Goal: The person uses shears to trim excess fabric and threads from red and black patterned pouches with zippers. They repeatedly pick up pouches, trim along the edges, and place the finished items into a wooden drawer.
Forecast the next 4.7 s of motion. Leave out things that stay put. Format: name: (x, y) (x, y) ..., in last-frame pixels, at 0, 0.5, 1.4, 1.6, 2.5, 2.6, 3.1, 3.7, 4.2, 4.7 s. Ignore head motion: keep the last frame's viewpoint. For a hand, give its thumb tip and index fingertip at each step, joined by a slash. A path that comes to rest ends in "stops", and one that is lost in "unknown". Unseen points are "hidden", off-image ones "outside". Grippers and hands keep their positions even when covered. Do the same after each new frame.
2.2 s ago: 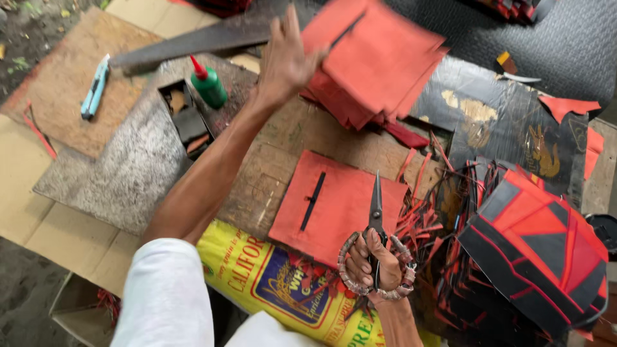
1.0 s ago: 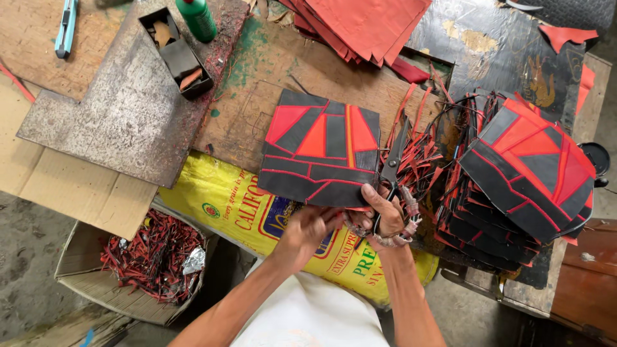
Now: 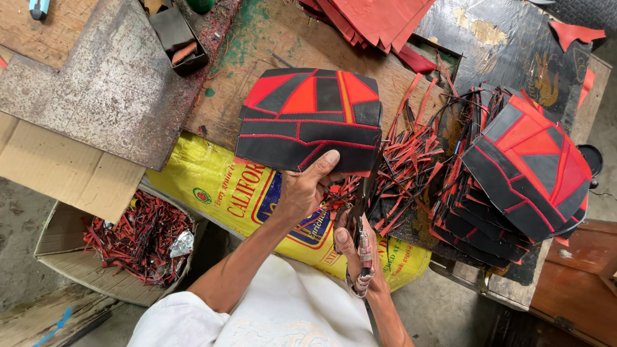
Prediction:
shears with wrapped handles: (361, 208) (362, 208) (362, 208) (362, 209) (361, 210) (360, 211) (355, 215) (356, 215) (359, 220) (400, 205)
red and black patchwork pouch: (309, 120) (311, 123) (312, 121) (312, 122) (308, 111) (307, 115) (305, 117) (307, 119) (311, 127) (327, 124)
left hand: (331, 155)/(331, 135) (333, 156)/(333, 138) (332, 156)/(332, 136) (333, 155)/(332, 135) (336, 168)/(332, 148) (333, 166)/(330, 144) (331, 163)/(327, 146) (333, 165)/(331, 148) (333, 179)/(338, 169) (307, 193)/(310, 163)
right hand: (338, 231)/(341, 230) (341, 223)/(341, 233) (341, 227)/(342, 233) (340, 229)/(343, 235) (342, 226)/(341, 233) (338, 229)/(341, 234) (332, 239)/(338, 234) (340, 239)/(341, 241) (345, 231)/(344, 236) (388, 211)/(375, 224)

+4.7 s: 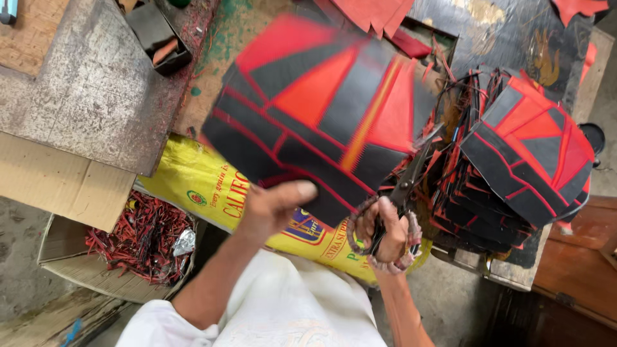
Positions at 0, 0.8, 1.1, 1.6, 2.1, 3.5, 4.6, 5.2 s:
shears with wrapped handles: (399, 195) (379, 173) (392, 171) (435, 193) (432, 191) (365, 194) (368, 207) (366, 220)
red and black patchwork pouch: (320, 118) (305, 130) (305, 121) (266, 101) (281, 94) (306, 99) (304, 106) (309, 128)
left hand: (304, 190)/(305, 158) (300, 187)/(300, 162) (271, 166)/(266, 148) (266, 140)/(258, 125) (312, 129)/(310, 111) (334, 135)/(339, 117) (325, 163)/(340, 159) (323, 184)/(335, 181)
right hand: (387, 202)/(375, 216) (356, 175)/(357, 182) (366, 177)/(364, 183) (409, 189)/(409, 197) (402, 206)/(399, 209) (349, 210)/(350, 218) (354, 224)/(351, 229) (355, 225)/(351, 226)

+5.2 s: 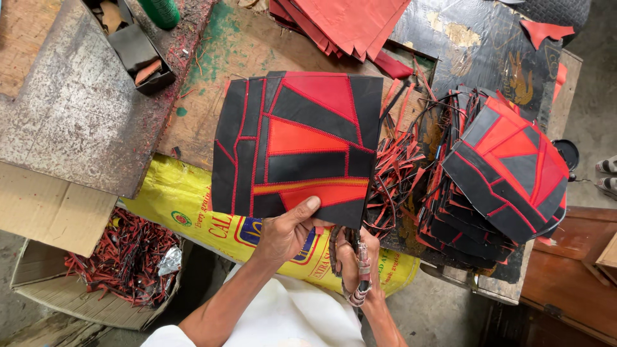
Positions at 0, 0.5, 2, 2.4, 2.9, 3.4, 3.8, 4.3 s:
shears with wrapped handles: (354, 237) (392, 212) (350, 217) (349, 216) (347, 225) (340, 236) (341, 243) (348, 231)
red and black patchwork pouch: (296, 147) (321, 149) (290, 121) (289, 120) (286, 126) (284, 141) (288, 157) (254, 153)
left hand: (311, 202)/(323, 199) (301, 207)/(308, 188) (319, 155)/(320, 139) (319, 155)/(318, 136) (318, 164)/(319, 150) (301, 193)/(312, 185) (297, 212)/(301, 190) (184, 168)/(201, 177)
right hand: (343, 243)/(339, 244) (381, 207)/(369, 217) (328, 235)/(336, 234) (330, 230)/(335, 237) (336, 244)/(335, 255) (326, 251)/(328, 257) (330, 252)/(329, 259) (330, 242)/(332, 254)

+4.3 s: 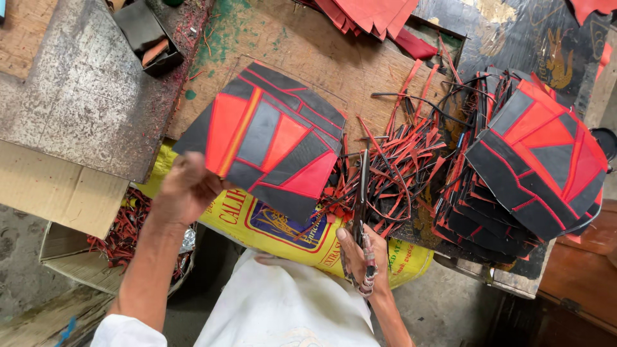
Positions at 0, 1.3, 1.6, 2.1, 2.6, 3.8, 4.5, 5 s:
shears with wrapped handles: (360, 220) (355, 231) (357, 233) (367, 241) (371, 242) (383, 229) (407, 160) (409, 157)
red and black patchwork pouch: (265, 138) (283, 106) (302, 131) (306, 144) (307, 164) (313, 187) (309, 141) (314, 119)
left hand: (194, 153)/(212, 162) (239, 132)/(246, 110) (252, 154)/(262, 135) (259, 166)/(269, 148) (261, 181)/(271, 163) (267, 195)/(277, 180) (314, 253)/(331, 233) (330, 169)/(335, 163)
right hand: (341, 230)/(343, 242) (345, 261)/(343, 265) (338, 240)/(336, 238) (344, 229)/(343, 234) (351, 220)/(352, 217) (366, 213)/(359, 212) (378, 166)/(378, 168) (378, 171)/(379, 172)

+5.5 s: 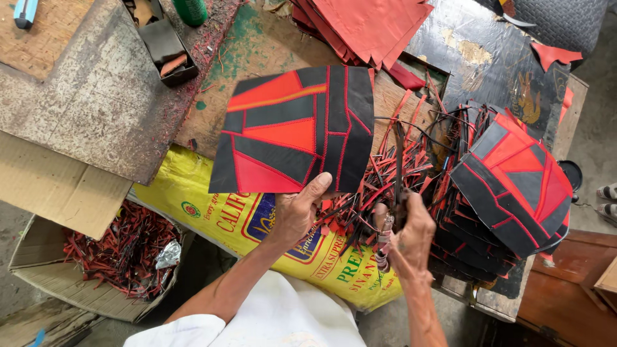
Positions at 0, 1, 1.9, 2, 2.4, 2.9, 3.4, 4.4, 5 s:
shears with wrapped handles: (398, 195) (400, 185) (386, 214) (385, 208) (399, 180) (403, 175) (405, 175) (410, 176) (358, 219)
red and black patchwork pouch: (297, 131) (296, 128) (297, 106) stops
left hand: (327, 172)/(326, 176) (325, 177)/(326, 177) (327, 157)/(328, 148) (327, 160)/(328, 152) (325, 170)/(324, 161) (330, 165)/(330, 148) (332, 166)/(333, 152) (329, 167)/(331, 156) (331, 154)/(333, 141)
right hand: (379, 202)/(399, 211) (393, 197)/(421, 203) (364, 226)/(364, 236) (357, 219)/(364, 223) (389, 191)/(412, 201) (396, 183)/(421, 195) (397, 189)/(421, 193) (400, 183)/(417, 197) (338, 232)/(337, 236)

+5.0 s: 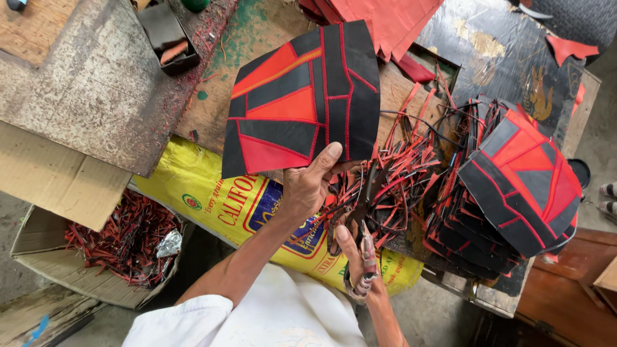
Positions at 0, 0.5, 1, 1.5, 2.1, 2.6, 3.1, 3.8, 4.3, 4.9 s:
shears with wrapped handles: (361, 214) (357, 210) (357, 211) (359, 210) (360, 213) (358, 218) (350, 246) (351, 243) (359, 230) (360, 233)
red and black patchwork pouch: (305, 101) (306, 104) (308, 104) (307, 105) (307, 108) (308, 113) (300, 145) (304, 145) stops
left hand: (336, 148)/(337, 134) (340, 157)/(346, 156) (342, 154)/(346, 159) (345, 159)/(349, 159) (343, 163)/(349, 157) (340, 167)/(346, 162) (329, 195)/(338, 190) (327, 192)/(337, 191) (333, 198)/(337, 196) (332, 198)/(339, 194)
right hand: (340, 227)/(339, 230) (335, 212)/(342, 214) (337, 208)/(343, 213) (342, 209)/(344, 218) (345, 222)/(344, 224) (342, 220)/(340, 230) (338, 244)/(339, 250) (339, 243)/(341, 247) (344, 229)/(343, 232) (347, 239)/(345, 239)

